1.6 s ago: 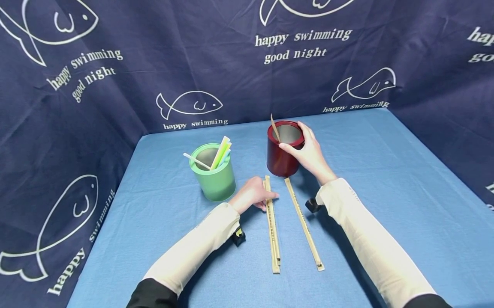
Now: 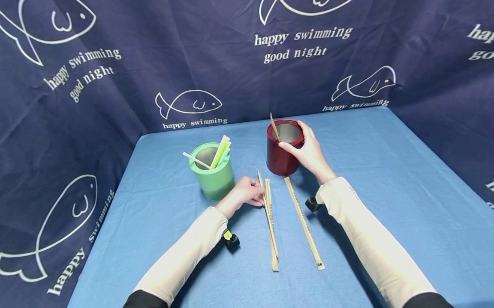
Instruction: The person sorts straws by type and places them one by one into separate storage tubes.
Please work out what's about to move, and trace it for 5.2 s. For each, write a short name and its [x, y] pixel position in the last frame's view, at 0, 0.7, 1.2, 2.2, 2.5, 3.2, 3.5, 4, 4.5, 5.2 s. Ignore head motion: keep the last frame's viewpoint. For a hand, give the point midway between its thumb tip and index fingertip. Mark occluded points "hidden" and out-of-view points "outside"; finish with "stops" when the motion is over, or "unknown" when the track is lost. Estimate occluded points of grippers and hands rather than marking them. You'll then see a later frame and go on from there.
brown paper-wrapped straw: [269, 214] [267, 205] [269, 187] [257, 137] [254, 124] [263, 119] [265, 121] [270, 127] [269, 130] [272, 132]
left hand: [269, 193] [272, 183] [272, 171] [260, 127] [258, 116] [265, 112] [266, 114] [274, 123] [272, 126] [273, 128]

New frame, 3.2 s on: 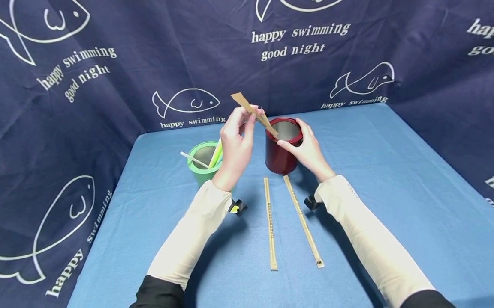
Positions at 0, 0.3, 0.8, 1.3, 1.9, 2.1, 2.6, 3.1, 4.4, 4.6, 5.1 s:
brown paper-wrapped straw: [260, 118] [262, 120] [268, 125] [267, 128] stops
left hand: [262, 111] [263, 113] [272, 122] [270, 124] [270, 127] [270, 129] [269, 138] [269, 150] [271, 182] [271, 188] [274, 198]

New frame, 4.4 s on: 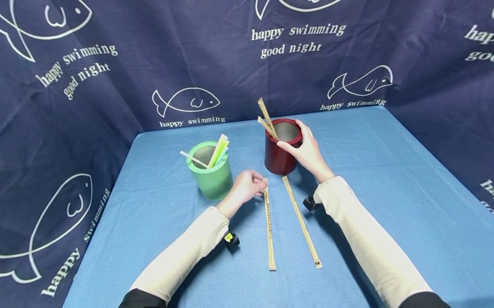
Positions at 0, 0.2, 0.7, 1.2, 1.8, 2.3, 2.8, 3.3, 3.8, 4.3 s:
brown paper-wrapped straw: [269, 223] [269, 223] [269, 223] [269, 223] [268, 223] [267, 214] [266, 197] [265, 182] [261, 159] [258, 132]
left hand: [270, 182] [271, 189] [273, 198] [276, 205] [271, 203] [272, 195] [269, 181] [269, 170] [265, 151] [260, 127]

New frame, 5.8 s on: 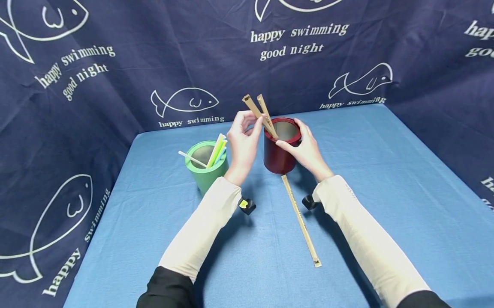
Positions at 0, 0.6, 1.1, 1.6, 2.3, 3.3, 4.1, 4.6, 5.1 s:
brown paper-wrapped straw: [300, 220] [300, 220] [300, 220] [300, 220] [300, 220] [300, 220] [300, 220] [300, 218] [281, 219]
left hand: [265, 116] [268, 121] [270, 125] [267, 126] [262, 132] [286, 171] [296, 190] [292, 191] [284, 191]

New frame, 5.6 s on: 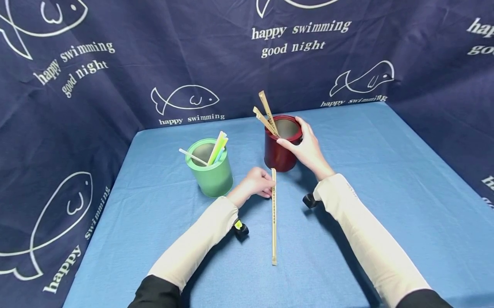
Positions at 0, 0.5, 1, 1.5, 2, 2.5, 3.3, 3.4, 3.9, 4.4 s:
brown paper-wrapped straw: [274, 216] [271, 211] [269, 202] [261, 175] [254, 137] [253, 117] [270, 113] [270, 114] [272, 117] [274, 122]
left hand: [279, 186] [276, 182] [271, 174] [262, 151] [256, 123] [251, 107] [272, 105] [273, 106] [276, 110] [279, 119]

